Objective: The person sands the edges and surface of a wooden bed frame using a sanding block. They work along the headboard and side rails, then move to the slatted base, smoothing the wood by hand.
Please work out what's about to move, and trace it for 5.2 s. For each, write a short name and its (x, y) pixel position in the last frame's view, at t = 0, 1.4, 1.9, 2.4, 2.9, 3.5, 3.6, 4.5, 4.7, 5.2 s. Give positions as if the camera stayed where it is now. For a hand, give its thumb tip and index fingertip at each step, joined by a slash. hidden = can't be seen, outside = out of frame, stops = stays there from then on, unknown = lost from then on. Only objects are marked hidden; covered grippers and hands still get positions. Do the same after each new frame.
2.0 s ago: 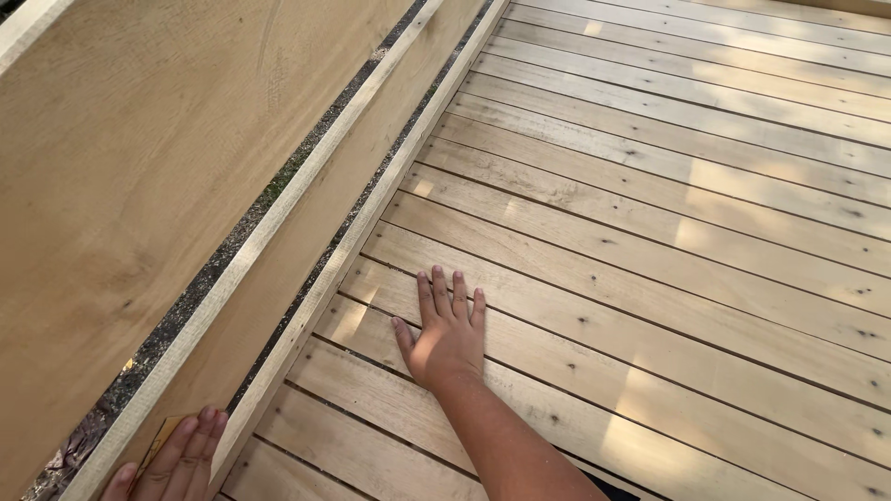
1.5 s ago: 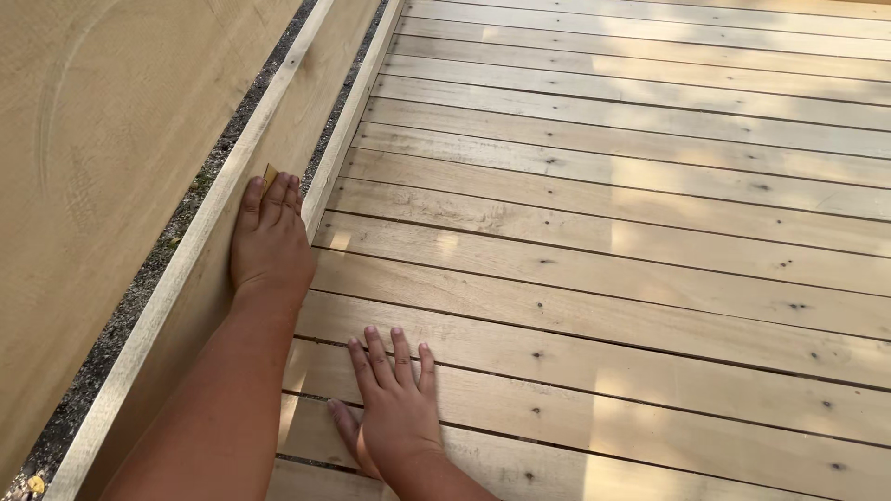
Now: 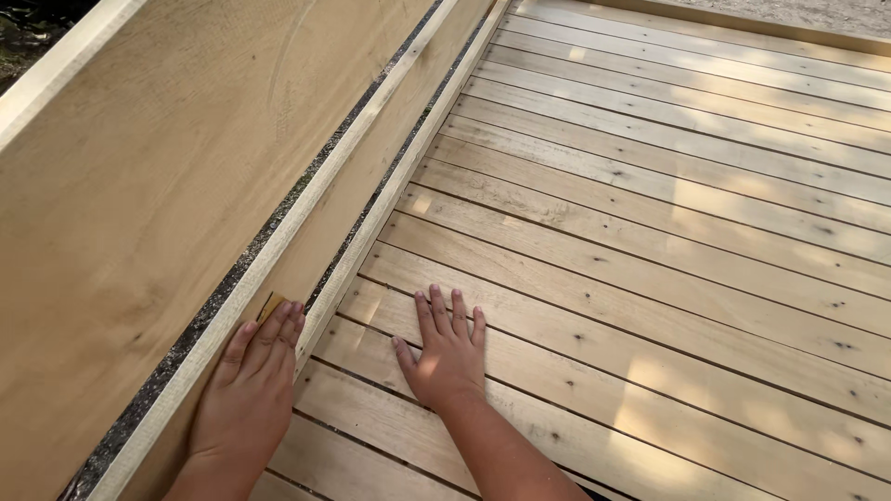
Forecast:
folded sandpaper with tan backing: (271, 308) (195, 386) (417, 223) (369, 303) (431, 182) (471, 135) (490, 135) (468, 110) (459, 133) (467, 106)
left hand: (281, 380)/(290, 320) (235, 421)/(249, 368) (424, 245)/(431, 219) (381, 325)/(379, 297) (440, 197)/(440, 176) (489, 147)/(491, 131) (508, 150)/(509, 131) (475, 121)/(480, 105) (465, 139)/(467, 126) (467, 120)/(469, 106)
right hand: (396, 340)/(422, 291) (391, 340)/(416, 292) (387, 356)/(415, 306) (421, 325)/(458, 281) (465, 275)/(514, 245) (494, 248)/(547, 222) (492, 250)/(546, 222) (487, 235)/(546, 209) stops

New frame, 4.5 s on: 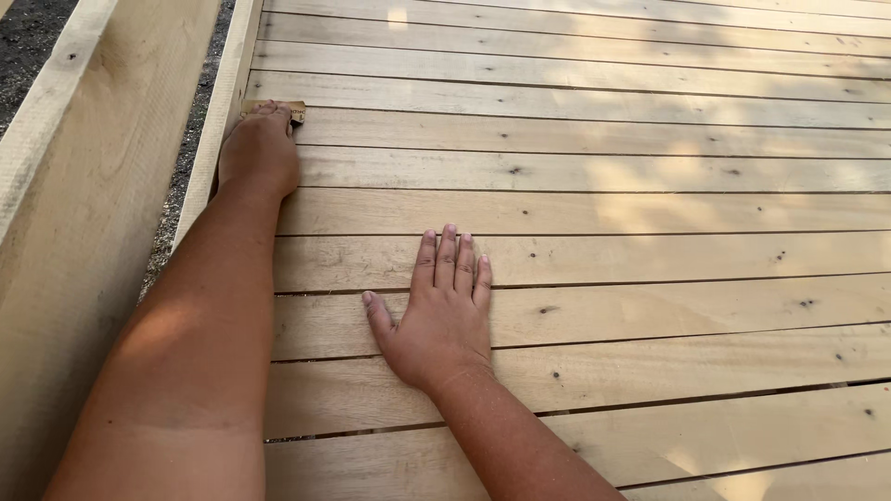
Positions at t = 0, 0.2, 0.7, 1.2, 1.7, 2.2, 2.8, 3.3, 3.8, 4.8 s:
folded sandpaper with tan backing: (276, 113) (275, 150) (272, 108) (273, 106) (342, 120) (463, 138) (487, 130) (346, 114) (262, 114) (492, 160)
left hand: (292, 126)/(290, 102) (287, 157)/(283, 136) (279, 128)/(275, 107) (280, 115)/(276, 101) (356, 135)/(360, 121) (478, 153)/(479, 137) (493, 139)/(493, 124) (367, 125)/(364, 110) (289, 119)/(289, 103) (492, 174)/(498, 160)
right hand: (373, 294)/(436, 229) (372, 295)/(436, 230) (366, 299)/(431, 230) (360, 301)/(427, 233) (364, 308)/(428, 236) (450, 277)/(509, 220) (460, 275)/(517, 219) stops

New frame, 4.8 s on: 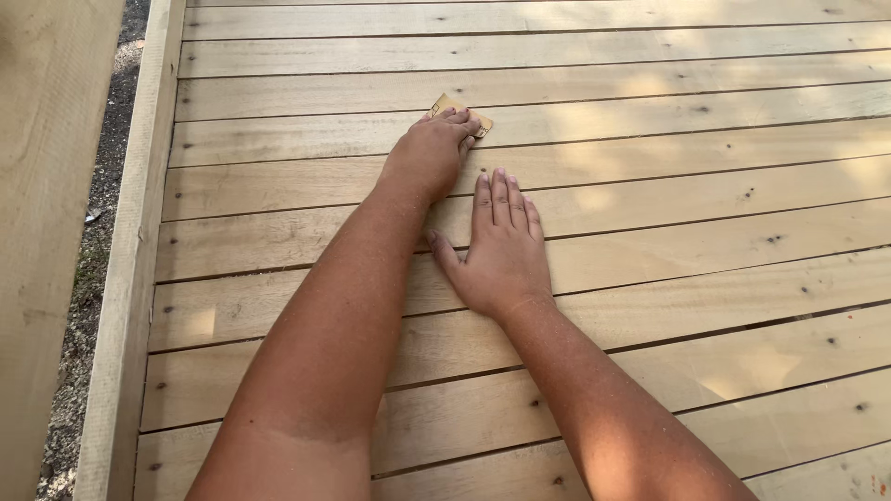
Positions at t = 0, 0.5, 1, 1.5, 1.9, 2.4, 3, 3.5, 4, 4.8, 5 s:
folded sandpaper with tan backing: (459, 118) (229, 158) (238, 332) (215, 303) (206, 201) (219, 234) (241, 222) (402, 295) (308, 316) (292, 218) (282, 183)
left hand: (460, 133)/(466, 118) (244, 166)/(246, 154) (254, 350)/(249, 323) (237, 321)/(224, 289) (237, 194)/(235, 182) (220, 298)/(202, 268) (253, 239)/(254, 247) (350, 335)/(380, 343) (215, 363)/(175, 318) (210, 338)/(173, 325) (208, 331)/(174, 327)
right hand: (434, 233)/(488, 173) (434, 235)/(483, 177) (410, 324)/(452, 262) (410, 345)/(460, 279) (405, 370)/(462, 298) (402, 353)/(456, 282) (390, 372)/(439, 294) (418, 306)/(395, 290) (285, 348)/(261, 310) (278, 232)/(254, 200) (254, 188)/(239, 166)

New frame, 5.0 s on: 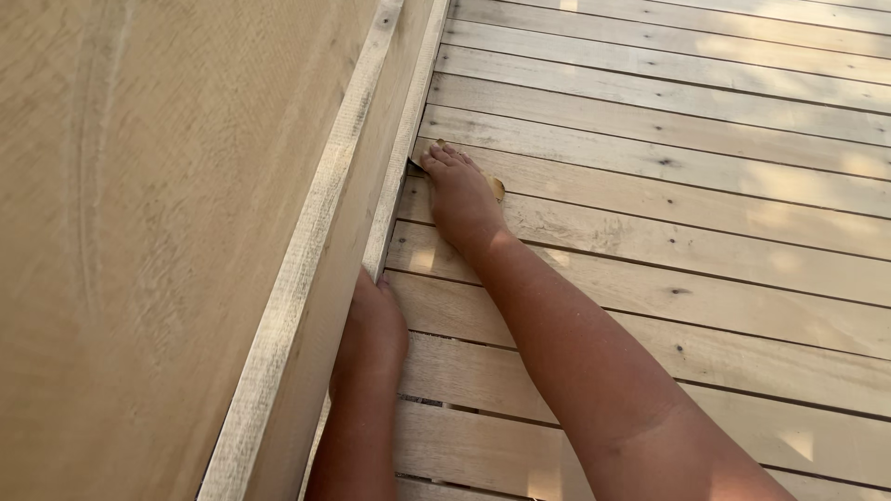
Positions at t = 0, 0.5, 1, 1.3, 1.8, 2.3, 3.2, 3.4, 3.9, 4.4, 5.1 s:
folded sandpaper with tan backing: (454, 173) (454, 158) (447, 145) (450, 172) (448, 178) (440, 234) (394, 199) (412, 144) (416, 98) (378, 279) (412, 115)
left hand: (381, 273)/(352, 262) (385, 272)/(360, 268) (386, 273)/(362, 272) (386, 271)/(363, 272) (386, 271)/(364, 274) (383, 275)/(360, 271) (420, 213)/(409, 221) (432, 157)/(423, 164) (428, 114)/(419, 123) (404, 284)/(393, 302) (423, 137)/(416, 144)
right hand: (433, 171)/(425, 150) (434, 170)/(417, 154) (433, 153)/(418, 144) (439, 182)/(420, 173) (433, 186)/(416, 179) (435, 250)/(415, 239) (502, 280)/(520, 246) (502, 286)/(522, 248) (497, 295)/(521, 255) (495, 279)/(520, 240) (496, 289)/(520, 249)

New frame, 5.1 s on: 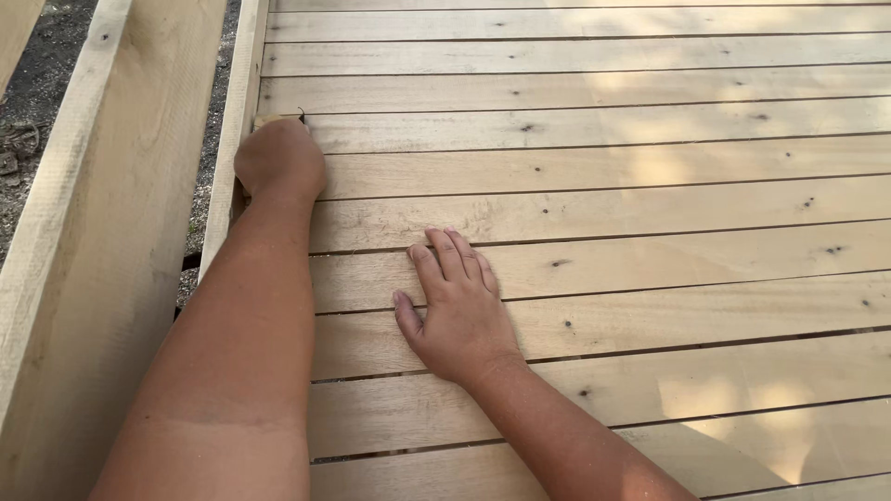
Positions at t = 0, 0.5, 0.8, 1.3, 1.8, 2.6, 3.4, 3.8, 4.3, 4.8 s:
folded sandpaper with tan backing: (278, 124) (282, 294) (276, 421) outside (312, 394) (309, 451) outside (297, 339) (276, 377) (315, 494)
left hand: (297, 145)/(294, 154) (304, 299)/(306, 319) (307, 432)/(307, 445) outside (338, 414)/(321, 379) (337, 470)/(322, 433) outside (316, 341)/(301, 314) (315, 421)/(280, 395) outside/(324, 477)
right hand: (400, 294)/(419, 245) (397, 280)/(416, 216) (406, 295)/(428, 233) (414, 362)/(439, 294) (426, 367)/(452, 294) (424, 362)/(451, 287) (385, 417)/(424, 328) (386, 417)/(422, 327) (380, 425)/(417, 334) (377, 428)/(413, 338)

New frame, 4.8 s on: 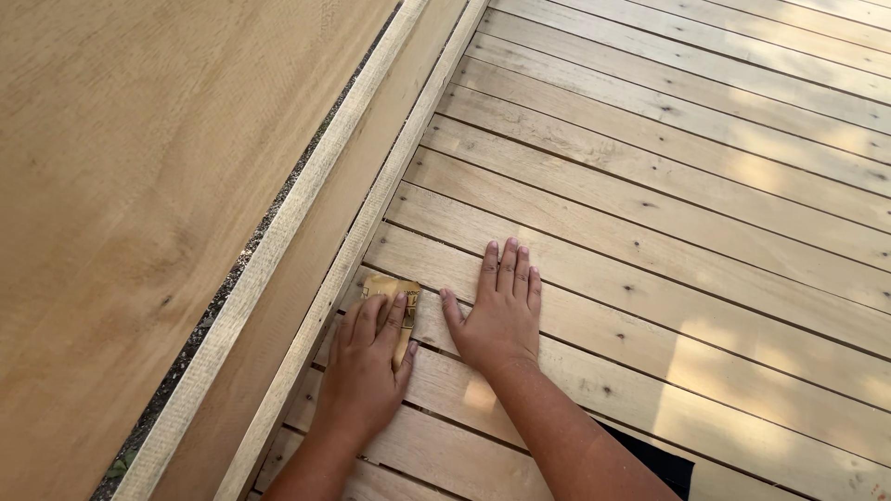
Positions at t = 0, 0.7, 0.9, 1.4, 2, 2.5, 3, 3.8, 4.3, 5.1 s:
folded sandpaper with tan backing: (390, 306) (432, 165) (387, 260) (414, 200) (360, 327) (402, 235) (370, 402) (435, 262) (365, 384) (355, 378)
left hand: (411, 345)/(399, 300) (451, 182)/(441, 156) (404, 283)/(395, 252) (431, 220)/(423, 192) (378, 355)/(373, 320) (415, 255)/(412, 229) (353, 420)/(359, 406) (363, 462)/(356, 426) (351, 460)/(352, 431) (347, 458)/(345, 423)
right hand: (446, 288)/(498, 241) (446, 294)/(498, 245) (445, 291)/(497, 242) (447, 289)/(497, 242) (448, 286)/(497, 241) (451, 283)/(500, 236) (402, 398)/(402, 321) (416, 291)/(425, 244) (368, 445)/(351, 397) (362, 429)/(333, 393)

